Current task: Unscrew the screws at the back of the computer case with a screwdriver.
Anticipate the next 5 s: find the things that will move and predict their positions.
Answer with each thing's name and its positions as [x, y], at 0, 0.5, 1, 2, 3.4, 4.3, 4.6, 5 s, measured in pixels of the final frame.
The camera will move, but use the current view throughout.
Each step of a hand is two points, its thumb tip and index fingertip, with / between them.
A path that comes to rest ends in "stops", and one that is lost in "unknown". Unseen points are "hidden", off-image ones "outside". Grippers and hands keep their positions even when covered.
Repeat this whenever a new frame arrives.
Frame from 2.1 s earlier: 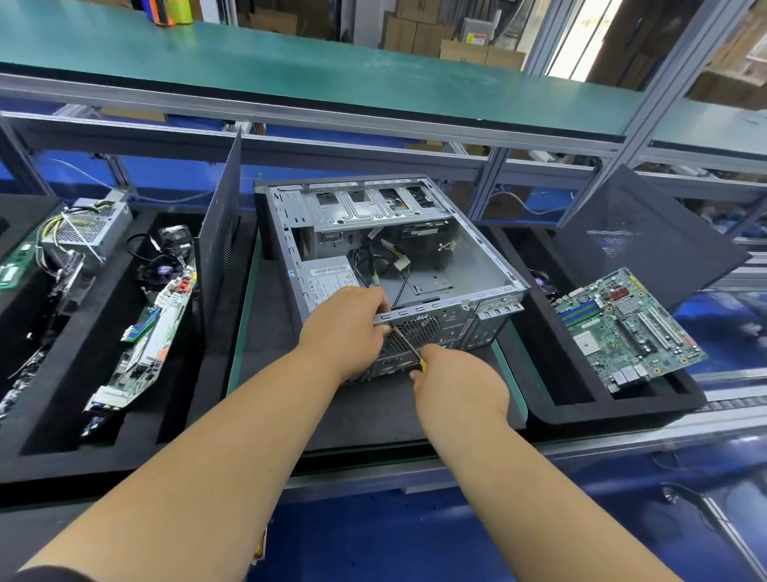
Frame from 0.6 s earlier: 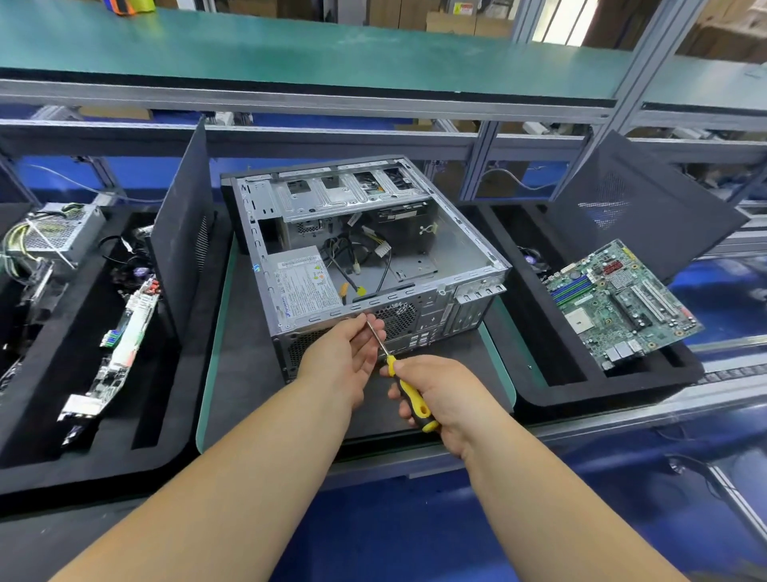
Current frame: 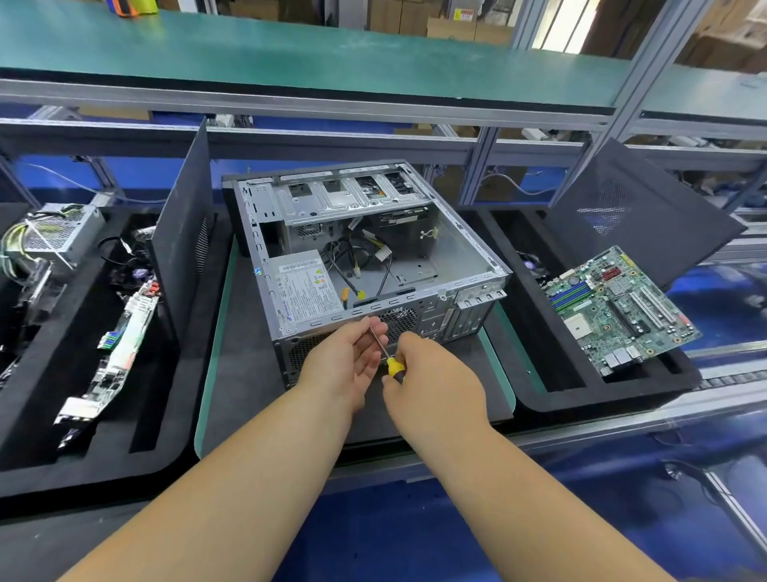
yellow and black screwdriver: [395, 367] [385, 370] [396, 376] [398, 372] [384, 331] [403, 325] [420, 304] [463, 284]
left hand: [370, 322]/[379, 322] [370, 323]/[380, 322] [366, 325]/[385, 324] [356, 321]/[371, 297] [350, 319]/[360, 316] [361, 288]/[366, 291] [369, 295]/[376, 294] [440, 289]/[451, 293]
right hand: [386, 368]/[398, 362] [375, 388]/[382, 375] [391, 366]/[380, 377] [393, 380]/[391, 371] [381, 335]/[381, 331] [404, 335]/[399, 324] [413, 315]/[405, 300] [441, 290]/[435, 286]

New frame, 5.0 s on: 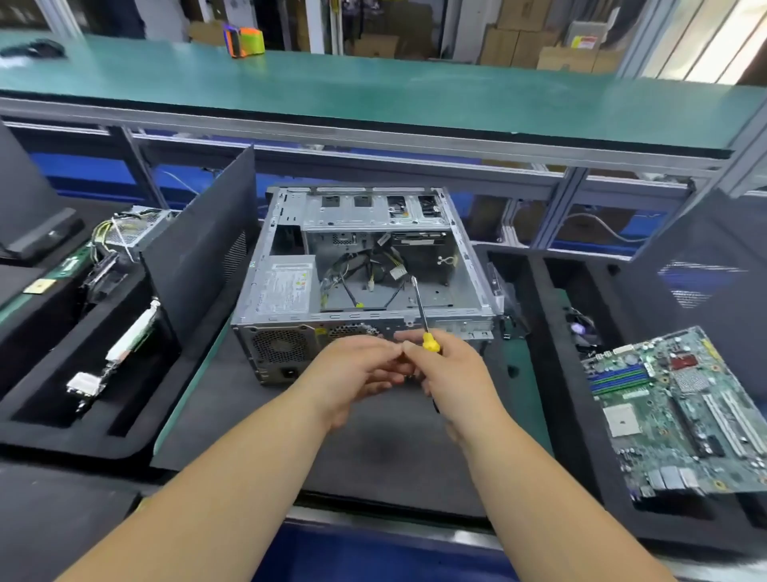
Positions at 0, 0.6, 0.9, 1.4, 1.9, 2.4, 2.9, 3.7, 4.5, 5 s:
yellow and black screwdriver: [430, 344] [587, 392] [580, 379] [477, 381] [408, 400] [397, 403] [398, 401] [391, 409] stops
left hand: [401, 345]/[410, 353] [521, 367]/[538, 377] [518, 365]/[539, 368] [421, 317]/[439, 316] [391, 317]/[387, 306] [390, 315]/[388, 305] [388, 312]/[388, 304] [387, 313]/[386, 307] [389, 316]/[390, 303] [400, 316]/[378, 306]
right hand: [403, 346]/[397, 341] [557, 392]/[562, 397] [558, 377]/[559, 385] [469, 391]/[472, 395] [400, 401]/[399, 408] [393, 401]/[388, 407] [394, 399]/[389, 404] [394, 395]/[368, 409] [391, 397]/[365, 412] [387, 397]/[375, 410]

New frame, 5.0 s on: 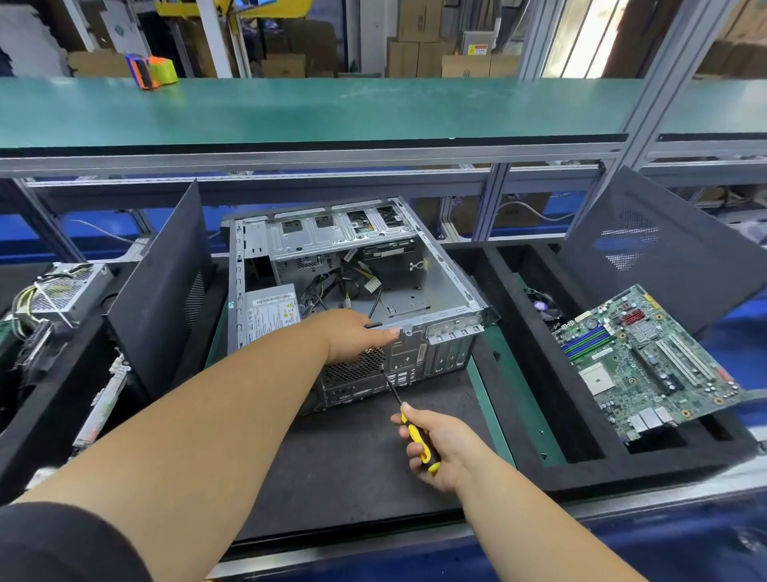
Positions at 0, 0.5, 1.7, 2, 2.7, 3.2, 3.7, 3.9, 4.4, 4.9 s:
yellow and black screwdriver: [409, 424] [407, 420] [407, 423] [410, 413] [407, 426] [404, 412] [401, 424] [399, 408] [404, 421] [403, 425]
right hand: [399, 409]/[390, 425] [403, 403]/[389, 430] [386, 412]/[401, 426] [395, 412]/[416, 419] [405, 412]/[399, 433] [398, 411]/[400, 431] [399, 411]/[390, 430] [403, 407]/[396, 431] [401, 414]/[396, 428] [396, 409]/[392, 425]

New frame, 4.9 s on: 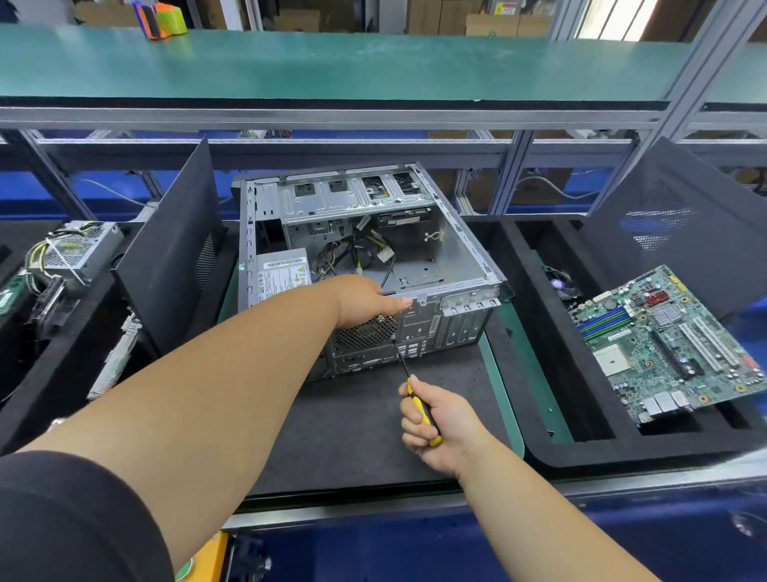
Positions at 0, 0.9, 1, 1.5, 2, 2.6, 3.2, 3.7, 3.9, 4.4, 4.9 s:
yellow and black screwdriver: [413, 395] [418, 390] [421, 388] [413, 379] [415, 393] [414, 399] [421, 386] [418, 395] stops
left hand: [407, 298]/[378, 290] [408, 299]/[377, 293] [409, 299]/[376, 292] [407, 298]/[378, 295] [408, 298]/[378, 294] [408, 299]/[377, 298] [409, 298]/[376, 297] [408, 299]/[377, 294] [409, 299]/[378, 292] [411, 298]/[382, 289] [414, 354]/[416, 352]
right hand: [406, 379]/[402, 394] [410, 387]/[401, 398] [419, 379]/[405, 393] [418, 375]/[423, 393] [407, 377]/[405, 396] [402, 383]/[402, 397] [413, 387]/[427, 380] [417, 387]/[401, 395] [408, 389]/[410, 393] [413, 383]/[413, 391] [424, 382]/[414, 387]

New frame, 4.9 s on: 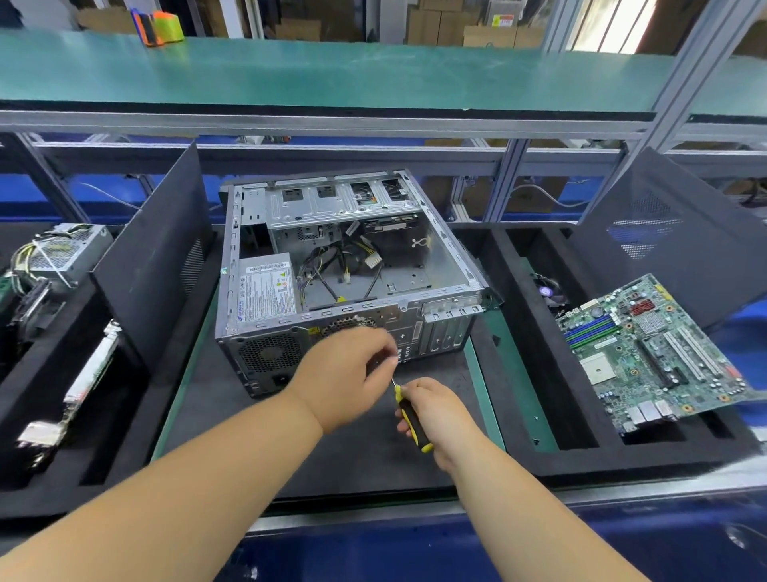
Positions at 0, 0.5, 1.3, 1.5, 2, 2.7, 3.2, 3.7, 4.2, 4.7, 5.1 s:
yellow and black screwdriver: [401, 400] [402, 396] [398, 399] [398, 400] [404, 396] [407, 391] [433, 377] [411, 400] [406, 400] stops
left hand: [392, 360]/[394, 358] [376, 355]/[381, 357] [376, 351]/[383, 352] [374, 352]/[384, 353] [372, 353]/[386, 351] [376, 350]/[386, 350] [376, 352]/[387, 353] [367, 359]/[384, 358] [383, 362]/[384, 352] stops
right hand: [404, 388]/[395, 394] [400, 392]/[396, 394] [400, 394]/[386, 404] [398, 392]/[389, 403] [396, 392]/[395, 404] [396, 394]/[413, 392] [431, 376]/[428, 380] [409, 402]/[407, 404] [403, 399]/[400, 404] [403, 396]/[398, 401] [402, 393]/[390, 398]

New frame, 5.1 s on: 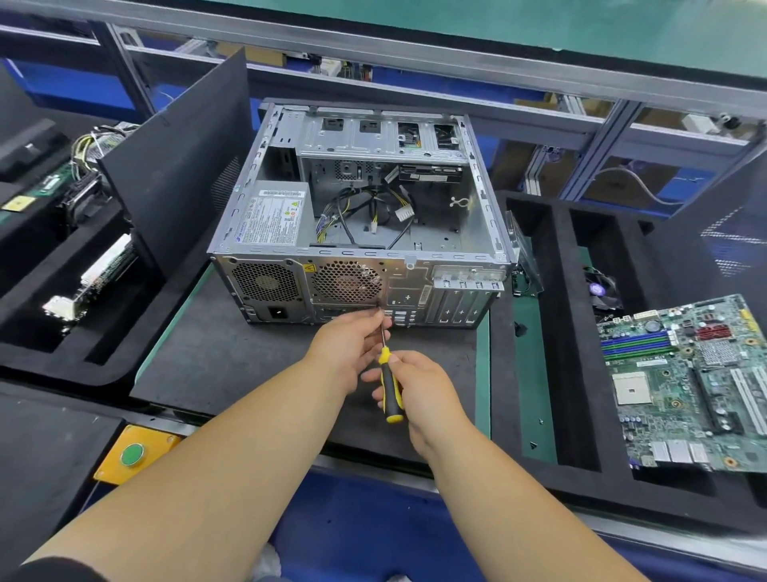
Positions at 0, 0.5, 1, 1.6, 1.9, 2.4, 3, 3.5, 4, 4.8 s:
yellow and black screwdriver: [386, 362] [382, 363] [378, 363] [386, 362] [386, 362] [390, 361] [390, 360] [394, 355] [412, 366] [385, 343]
left hand: [381, 314]/[384, 313] [388, 317]/[387, 322] [379, 313]/[384, 317] [404, 210]/[397, 207] [405, 236]/[380, 242] [396, 238]/[375, 243] [390, 236]/[376, 248] [400, 234]/[376, 251] [393, 237]/[371, 251] [395, 234]/[370, 260]
right hand: [388, 355]/[374, 358] [379, 353]/[369, 360] [380, 362]/[367, 370] [389, 366]/[376, 375] [390, 365]/[377, 376] [393, 367]/[382, 378] [378, 369]/[393, 373] [392, 352]/[391, 366] [389, 368]/[395, 363] [383, 305]/[375, 306]

